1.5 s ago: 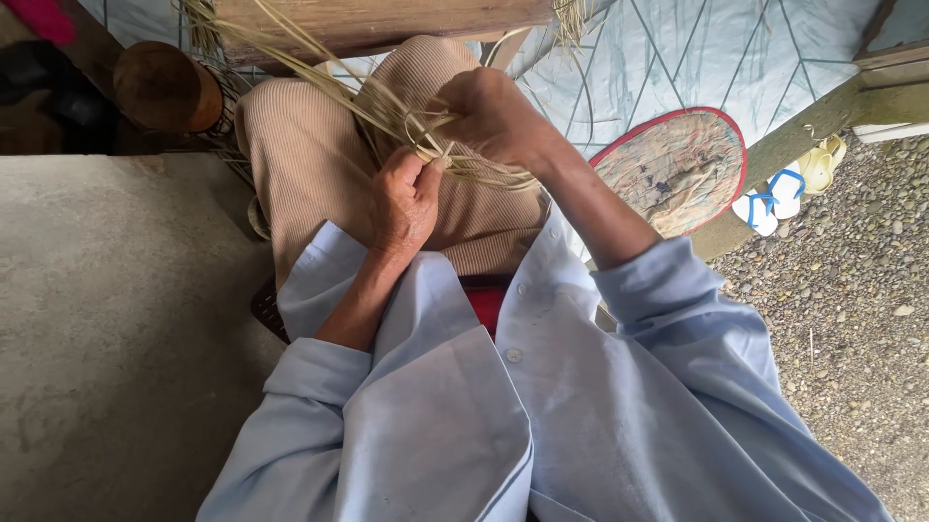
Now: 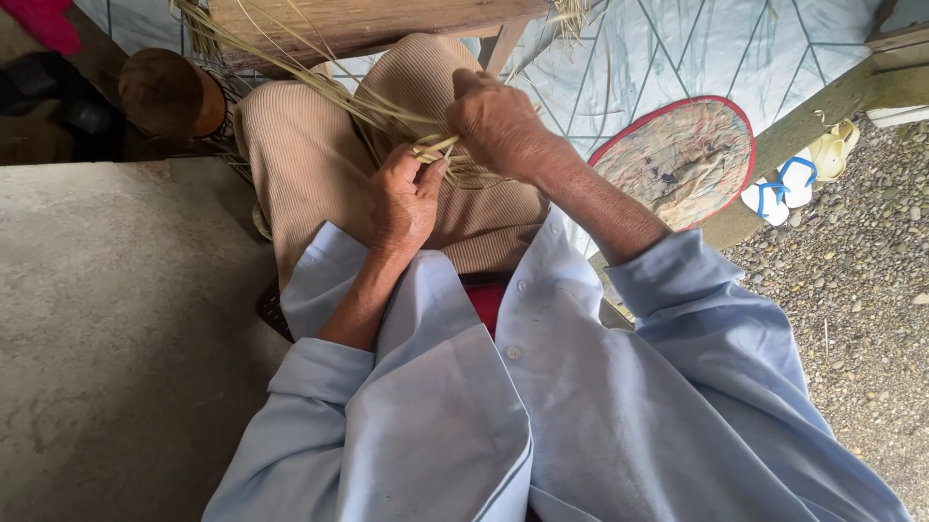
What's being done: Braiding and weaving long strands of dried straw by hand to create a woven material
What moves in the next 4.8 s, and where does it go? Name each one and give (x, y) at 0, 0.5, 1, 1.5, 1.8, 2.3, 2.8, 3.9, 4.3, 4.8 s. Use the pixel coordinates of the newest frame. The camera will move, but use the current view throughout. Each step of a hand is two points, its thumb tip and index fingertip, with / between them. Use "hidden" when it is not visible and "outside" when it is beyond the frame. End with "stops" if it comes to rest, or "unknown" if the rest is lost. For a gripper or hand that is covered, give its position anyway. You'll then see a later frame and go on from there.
knotted bundle of straw strands: (431, 148) (428, 147) (435, 159) (430, 154) (427, 150) (428, 149) (429, 151) (442, 153) (445, 155) (453, 158)
left hand: (442, 160)/(439, 154) (442, 161)/(439, 154) (438, 156)/(437, 155) (441, 153)/(435, 151) (445, 152)/(439, 152) (433, 146)/(434, 152) (439, 145)/(435, 153) (442, 158)/(445, 150) (440, 157)/(443, 145) (347, 98)/(357, 95)
right hand: (449, 139)/(459, 133) (426, 137)/(435, 124) (457, 175)/(464, 168) (509, 169)/(502, 122) (446, 180)/(449, 162) (448, 176)/(448, 174) (442, 188)/(453, 174) (512, 184)/(496, 138) (450, 182)/(454, 165) (473, 170)/(497, 189)

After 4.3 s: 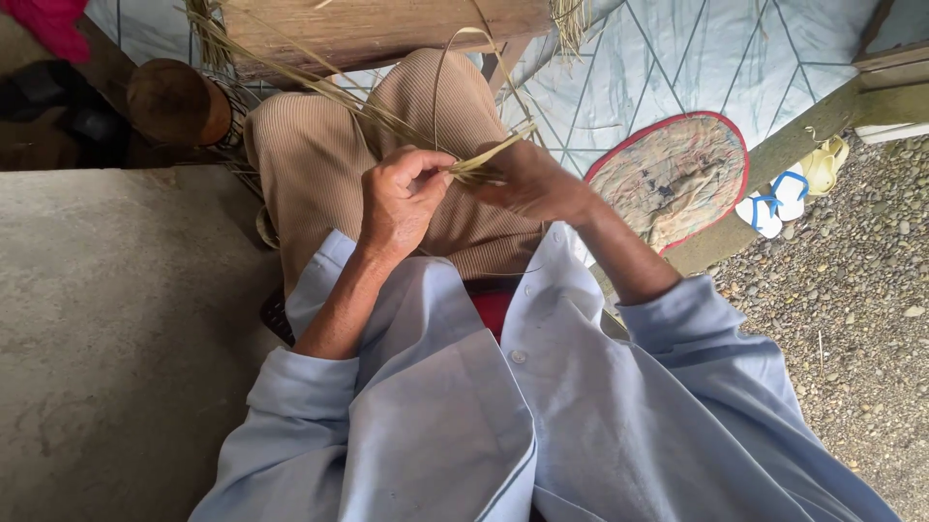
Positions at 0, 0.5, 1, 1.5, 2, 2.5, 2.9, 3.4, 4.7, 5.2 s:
knotted bundle of straw strands: (453, 170) (461, 173) (450, 168) (396, 169) (423, 195) (448, 169) (447, 154) stops
left hand: (449, 172)/(452, 161) (360, 115)/(370, 111) (427, 188)/(407, 226) (337, 79)/(366, 92) (398, 98)/(410, 133) unknown
right hand: (457, 196)/(461, 179) (481, 185)/(504, 204) (487, 177)/(492, 179) (614, 181)/(606, 160) (436, 174)/(424, 204) (459, 168)/(469, 199) (458, 162)/(458, 187) (449, 165)/(450, 191) outside outside

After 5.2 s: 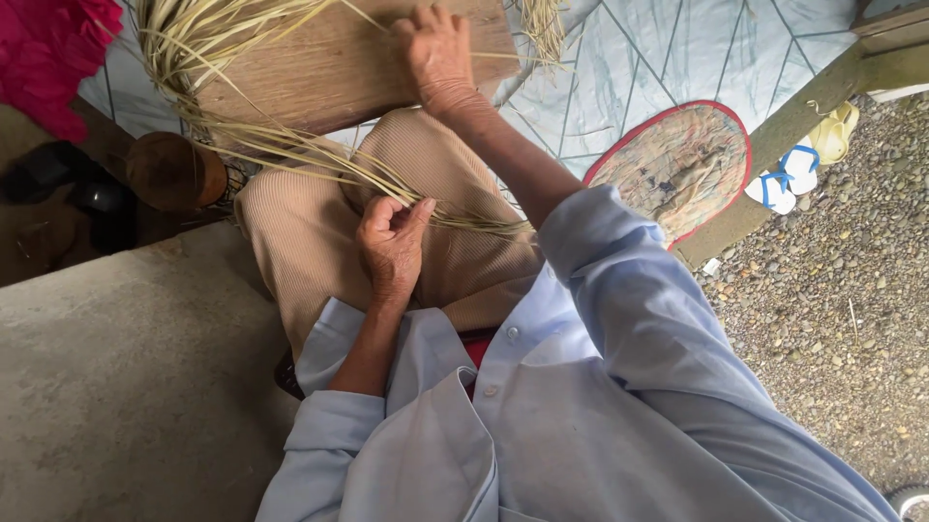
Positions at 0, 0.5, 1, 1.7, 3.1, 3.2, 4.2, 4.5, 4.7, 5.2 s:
single long straw strand: (414, 41) (431, 98) (459, 194) (398, 219) (273, 210) (270, 211) (351, 213) (349, 220) (349, 218) (358, 217)
left hand: (429, 200)/(408, 219) (425, 200)/(404, 217) (406, 231)/(427, 187) (373, 239)/(379, 237) (412, 232)/(409, 239) (427, 236)/(424, 244) (293, 186)/(272, 152) (473, 276)/(482, 263) (460, 271)/(468, 267) (306, 197)/(315, 204)
right hand: (405, 38)/(403, 37) (542, 1)/outside (491, 239)/(477, 236) (480, 223)/(478, 226) (496, 230)/(481, 208) (467, 241)/(455, 226) (503, 276)/(504, 288) (494, 262)/(493, 277) (489, 265)/(484, 281) (496, 293)/(498, 301)

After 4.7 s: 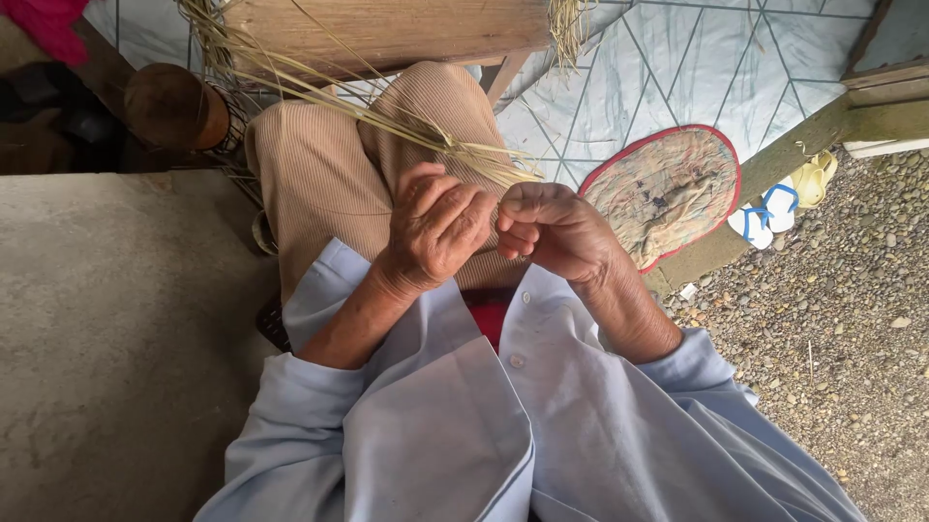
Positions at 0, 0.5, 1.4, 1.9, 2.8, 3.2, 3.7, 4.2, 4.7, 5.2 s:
single long straw strand: (380, 135) (391, 134) (396, 153) (391, 156) (401, 133) (480, 193) (441, 156) (380, 166) (368, 153) (387, 144)
left hand: (486, 201)/(493, 200) (340, 107)/(347, 116) (452, 183)/(443, 201) (448, 183)/(438, 204) (498, 214)/(486, 221) (509, 242)/(487, 249) (465, 192)/(458, 198) (432, 172)/(425, 188) (362, 145)/(362, 162) (479, 198)/(484, 189)
right hand: (508, 209)/(501, 225) (514, 233)/(514, 243) (467, 231)/(466, 210) (476, 199)/(474, 219) (486, 169)/(486, 183) (565, 98)/(557, 127) (473, 207)/(478, 209) (578, 148)/(569, 161) (498, 203)/(490, 199) (490, 197)/(498, 208)

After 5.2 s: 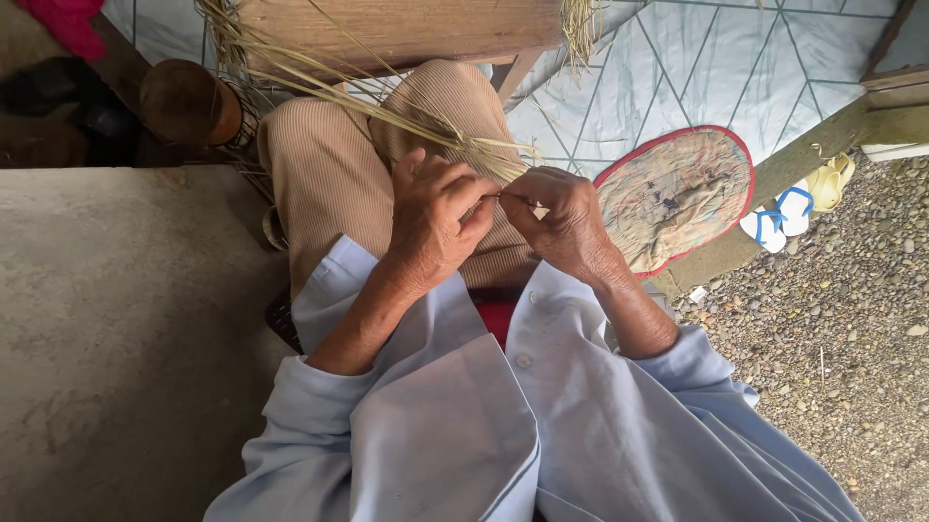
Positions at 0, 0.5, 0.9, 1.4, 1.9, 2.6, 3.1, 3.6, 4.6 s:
single long straw strand: (399, 142) (420, 143) (414, 139) (389, 175) (412, 147) (407, 215) (399, 140) (426, 148) (504, 196)
left hand: (490, 197)/(495, 188) (456, 172)/(460, 172) (341, 126)/(352, 124) (498, 200)/(490, 202) (367, 122)/(365, 128) (512, 211)/(520, 209) (342, 107)/(346, 109) (389, 148)/(384, 143) (509, 222)/(505, 236)
right hand: (501, 196)/(508, 208) (510, 220)/(512, 234) (621, 232)/(617, 221) (505, 207)/(509, 212) (552, 240)/(549, 249) (526, 215)/(521, 229) (530, 237)/(531, 248) (514, 225)/(511, 233) (511, 158)/(515, 175)

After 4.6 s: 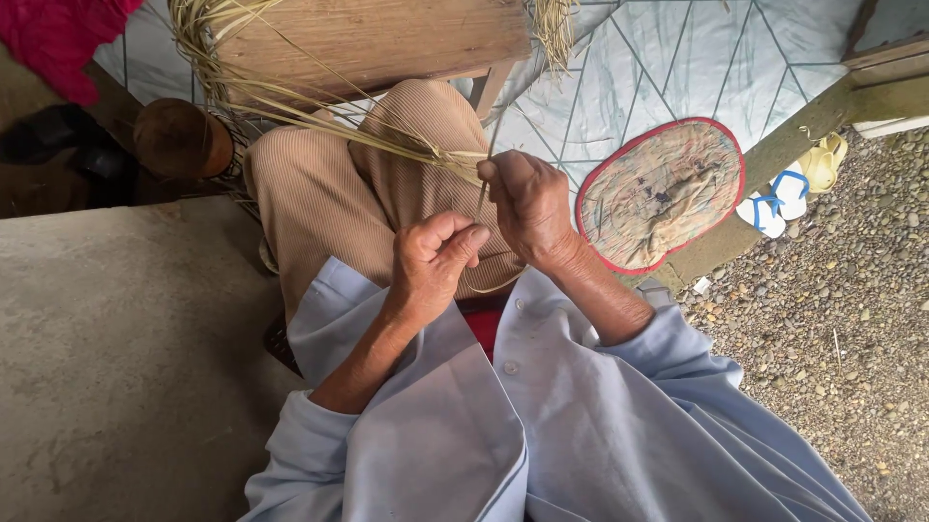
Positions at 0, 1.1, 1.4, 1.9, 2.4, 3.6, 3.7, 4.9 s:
single long straw strand: (480, 203) (344, 146) (347, 177) (345, 245) (379, 149) (375, 141) (376, 151) (394, 150)
left hand: (487, 228)/(485, 242) (441, 193)/(433, 190) (449, 196)/(438, 211) (287, 249)/(291, 262) (458, 195)/(445, 178) (419, 186)/(402, 164) (462, 190)/(448, 173) (453, 197)/(447, 186)
right hand: (484, 165)/(491, 181) (449, 207)/(443, 200) (455, 207)/(453, 203) (524, 175)/(518, 176) (472, 195)/(474, 198) (481, 183)/(482, 186) (471, 190)/(474, 192) (473, 201)/(477, 209)

